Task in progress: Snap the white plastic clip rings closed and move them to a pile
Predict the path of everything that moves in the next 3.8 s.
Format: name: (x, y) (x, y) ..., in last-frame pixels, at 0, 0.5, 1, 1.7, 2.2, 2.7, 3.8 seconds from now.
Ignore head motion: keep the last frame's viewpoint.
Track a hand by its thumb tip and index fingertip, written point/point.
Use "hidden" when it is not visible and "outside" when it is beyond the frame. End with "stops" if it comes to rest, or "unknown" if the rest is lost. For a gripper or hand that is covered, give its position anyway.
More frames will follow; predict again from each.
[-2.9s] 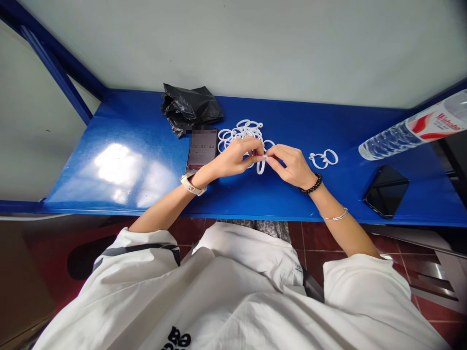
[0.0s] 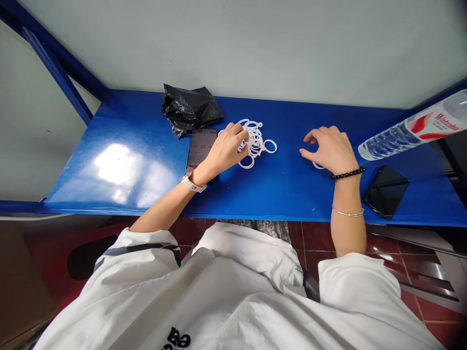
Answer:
white plastic clip ring: (318, 163) (318, 162) (275, 163) (265, 166) stops
left hand: (243, 145)/(247, 145) (244, 144)/(246, 144) (250, 147)/(253, 146) (266, 162)/(263, 163) (266, 159)/(263, 162) (265, 158)/(259, 163) (267, 161)/(258, 167)
right hand: (295, 147)/(304, 145) (301, 157)/(313, 158) (273, 161)/(277, 159) (265, 162)/(269, 161) (265, 160)/(268, 160) (266, 160)/(270, 163) (264, 162)/(268, 168)

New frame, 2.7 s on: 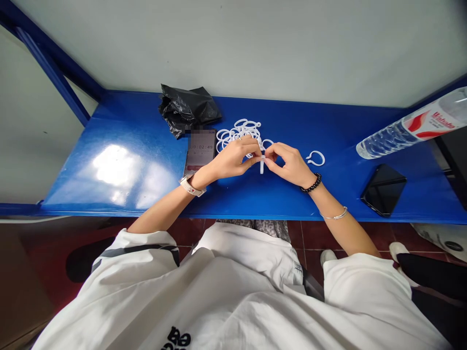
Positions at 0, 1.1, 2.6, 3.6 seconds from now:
white plastic clip ring: (262, 165) (261, 168) (260, 167) (248, 162)
left hand: (263, 157)/(257, 162) (265, 160)/(256, 167) (265, 158)/(257, 163) (244, 146)/(244, 151)
right hand: (264, 159)/(268, 162) (262, 162)/(266, 167) (264, 158)/(266, 164) (310, 163)/(306, 156)

